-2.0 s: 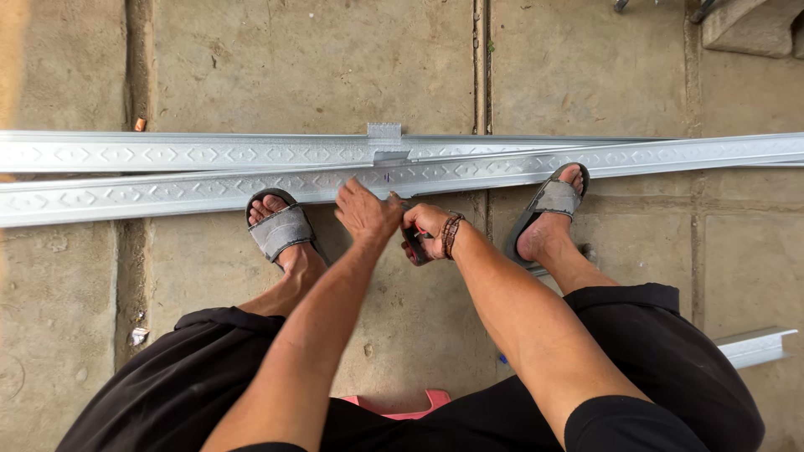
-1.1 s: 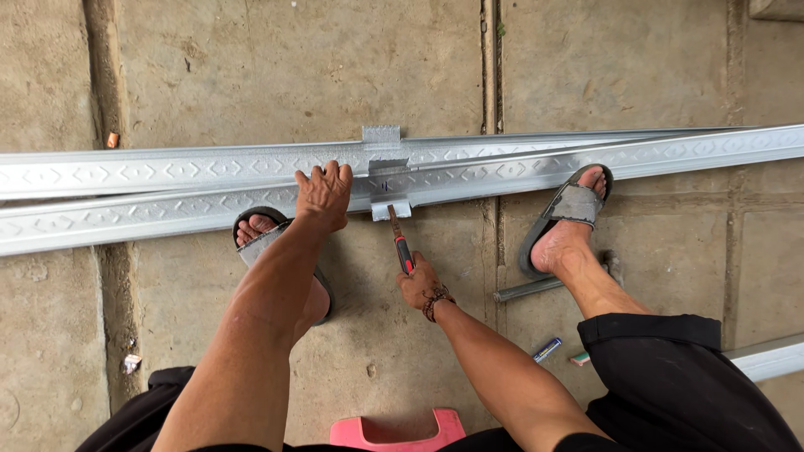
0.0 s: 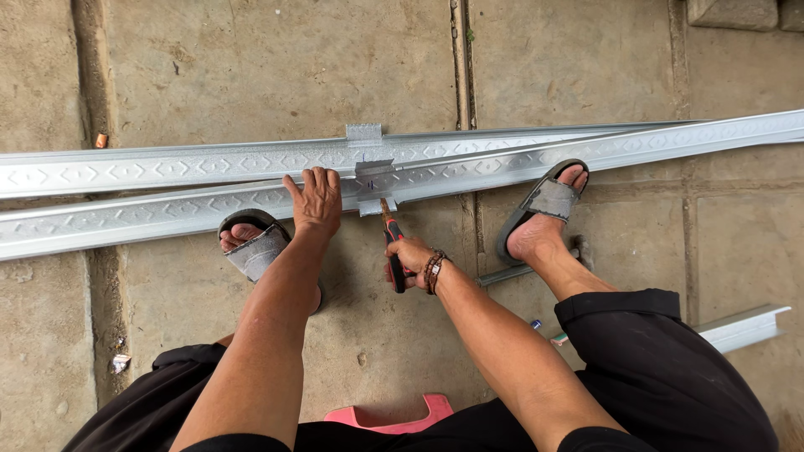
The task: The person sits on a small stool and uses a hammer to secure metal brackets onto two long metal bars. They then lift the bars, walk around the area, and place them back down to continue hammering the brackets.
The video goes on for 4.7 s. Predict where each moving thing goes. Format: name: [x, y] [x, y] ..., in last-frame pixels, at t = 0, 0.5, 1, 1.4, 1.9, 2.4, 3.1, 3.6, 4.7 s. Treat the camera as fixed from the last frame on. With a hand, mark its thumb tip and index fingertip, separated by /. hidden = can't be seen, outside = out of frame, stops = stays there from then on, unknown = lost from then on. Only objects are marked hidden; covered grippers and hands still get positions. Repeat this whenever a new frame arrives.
red and black pliers: [393, 241] [398, 240] [394, 249] [432, 315] [451, 395] stops
hammer with grey handle: [521, 270] [521, 270] [521, 270] [521, 270] [521, 270] [551, 306] [476, 321] [400, 302] [406, 280]
long embossed metal bar with bracket tabs: [376, 185] [376, 185] [374, 194] [374, 196] [388, 218] [388, 218] [388, 218] [363, 219] [373, 225]
left hand: [325, 201]/[326, 176] [326, 206]/[327, 172] [323, 202]/[326, 185] [327, 224]/[329, 172] [371, 228]/[377, 184] [377, 218]/[383, 171] [346, 215]/[335, 156] [286, 258]/[270, 211] [296, 262]/[289, 221]
right hand: [388, 252]/[389, 254] [396, 265]/[398, 266] [391, 272]/[394, 275] [448, 332]/[442, 307] [476, 278]/[474, 290] [505, 272]/[501, 282] [452, 321]/[448, 328] [406, 341]/[412, 336] [412, 306]/[420, 319]

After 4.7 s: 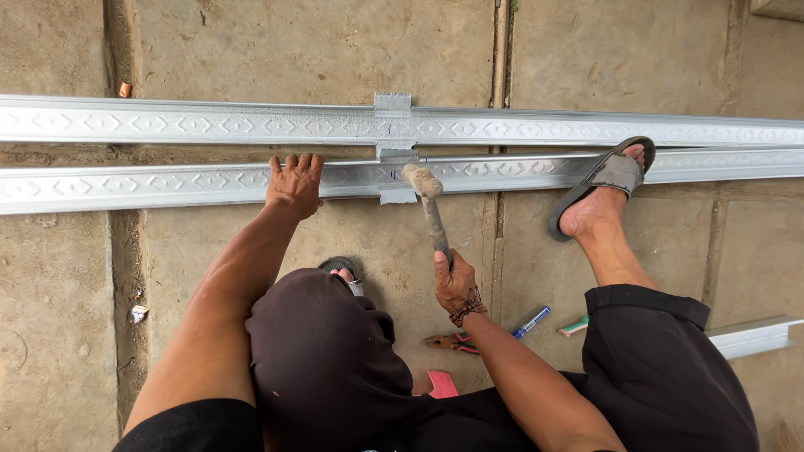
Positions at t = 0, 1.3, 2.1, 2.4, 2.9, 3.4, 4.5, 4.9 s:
hammer with grey handle: [436, 230] [425, 253] [439, 239] [446, 235] [435, 232] [440, 232] [452, 232] [429, 245]
long embossed metal bar with bracket tabs: [397, 177] [398, 190] [394, 184] [391, 185] [399, 193] stops
left hand: [321, 205]/[316, 163] [323, 212]/[315, 166] [322, 211]/[322, 163] [328, 212]/[316, 169] [336, 215]/[324, 161] stops
right hand: [435, 258]/[439, 272] [427, 269]/[438, 291] [445, 264]/[443, 283] [437, 258]/[441, 266] [437, 246]/[442, 265] [439, 243]/[443, 260] [447, 249]/[448, 259] [429, 260]/[438, 271]

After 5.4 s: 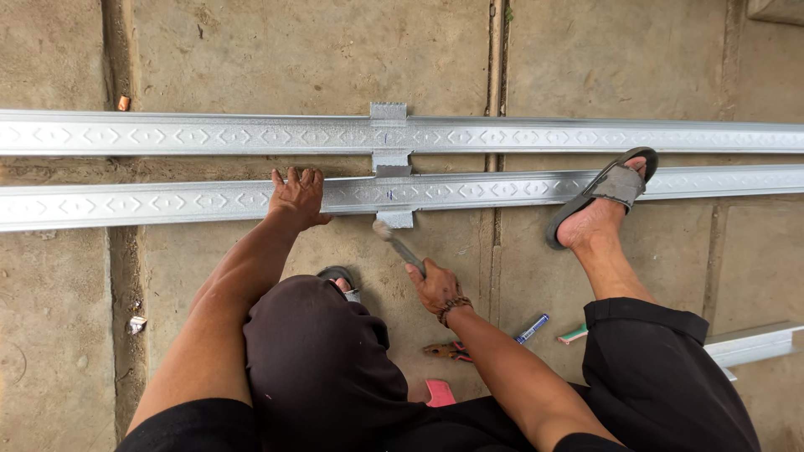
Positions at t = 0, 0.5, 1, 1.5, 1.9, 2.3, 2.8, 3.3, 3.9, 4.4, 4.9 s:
hammer with grey handle: [408, 255] [432, 257] [415, 254] [410, 256] [424, 252] [431, 251] [432, 251] [408, 255] [430, 233] [435, 242] [413, 240]
right hand: [409, 268]/[424, 277] [431, 269]/[440, 278] [415, 266]/[433, 281] [411, 267]/[428, 283] [425, 263]/[440, 279] [434, 264]/[447, 279] [432, 264]/[445, 280] [408, 268]/[424, 283] [428, 248]/[432, 260] [433, 251]/[442, 262] [413, 252]/[429, 263]

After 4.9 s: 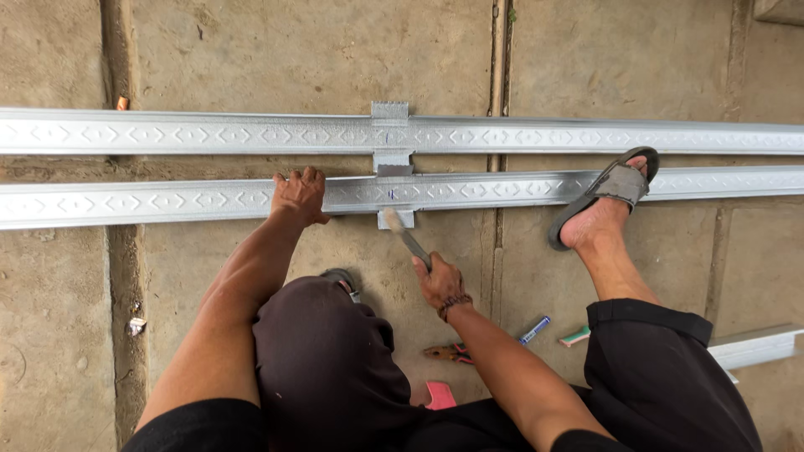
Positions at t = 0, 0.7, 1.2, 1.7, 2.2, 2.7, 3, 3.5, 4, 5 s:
hammer with grey handle: [415, 247] [439, 254] [459, 279] [441, 299] [479, 296] [479, 296] [479, 296] [448, 291] [462, 309] [467, 201]
long embossed metal bar with bracket tabs: [394, 192] [394, 196] [393, 192] [391, 196] [396, 199] [394, 218] [396, 224] stops
left hand: [329, 224]/[319, 175] [321, 219]/[319, 178] [326, 219]/[317, 174] [310, 221]/[311, 180] [310, 230]/[308, 183] [306, 240]/[305, 200] [314, 247]/[317, 206] [314, 245]/[318, 211] [320, 236]/[324, 195] [350, 247]/[334, 204]
right hand: [414, 259]/[429, 270] [434, 265]/[443, 284] [443, 291]/[459, 301] [432, 297]/[446, 297] [545, 192]/[535, 206] [541, 215]/[531, 225] [545, 226]/[536, 238] [447, 317]/[457, 302] [470, 330]/[476, 324] [464, 220]/[486, 197]

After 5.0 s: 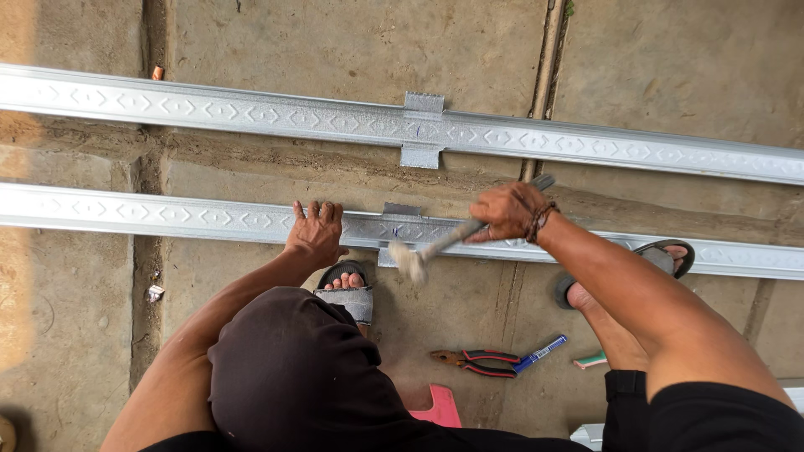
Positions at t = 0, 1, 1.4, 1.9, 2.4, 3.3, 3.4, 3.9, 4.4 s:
hammer with grey handle: [460, 234] [451, 208] [432, 209] [419, 256] [409, 262] [416, 259] [419, 258] [405, 260] [406, 258]
left hand: [347, 253]/[334, 208] [349, 251]/[336, 209] [334, 243]/[333, 208] [333, 239]/[336, 205] [335, 237]/[340, 212] [329, 245]/[336, 219] stops
right hand: [464, 239]/[490, 216] [453, 222]/[478, 208] [447, 224]/[463, 229] [421, 266]/[423, 274] [420, 260]/[415, 285] [421, 253]/[410, 279] [428, 253]/[415, 277] [414, 259]/[415, 285] [413, 254]/[417, 275]

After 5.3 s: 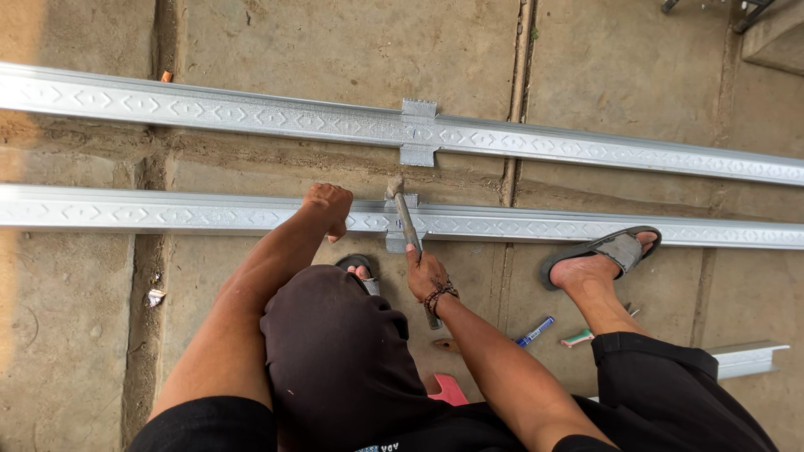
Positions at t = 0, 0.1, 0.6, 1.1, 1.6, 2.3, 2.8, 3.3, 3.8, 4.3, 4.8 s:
hammer with grey handle: [410, 235] [412, 238] [438, 231] [418, 237] [426, 239] [436, 226] [428, 236] [416, 237] [434, 237] [443, 240] [500, 262]
long embossed metal bar with bracket tabs: [402, 222] [402, 229] [402, 215] [403, 224] [405, 219] [405, 216] [406, 216] [406, 222] [406, 218] [406, 211] [411, 239]
left hand: [330, 242]/[333, 220] [330, 243]/[334, 218] [342, 238]/[337, 197] [353, 240]/[339, 202] [354, 242]/[342, 200] [357, 236]/[344, 202] [357, 237]/[344, 198] [356, 238]/[342, 196] [356, 238]/[342, 197] [352, 235]/[336, 195] [350, 162]/[322, 101]
right hand: [409, 245]/[416, 269] [412, 248]/[416, 275] [435, 257]/[426, 277] [422, 264]/[416, 283] [426, 258]/[419, 283] [433, 243]/[423, 265] [427, 249]/[421, 271] [423, 251]/[423, 274] [434, 256]/[428, 277] [444, 261]/[441, 286] [484, 276]/[479, 288]

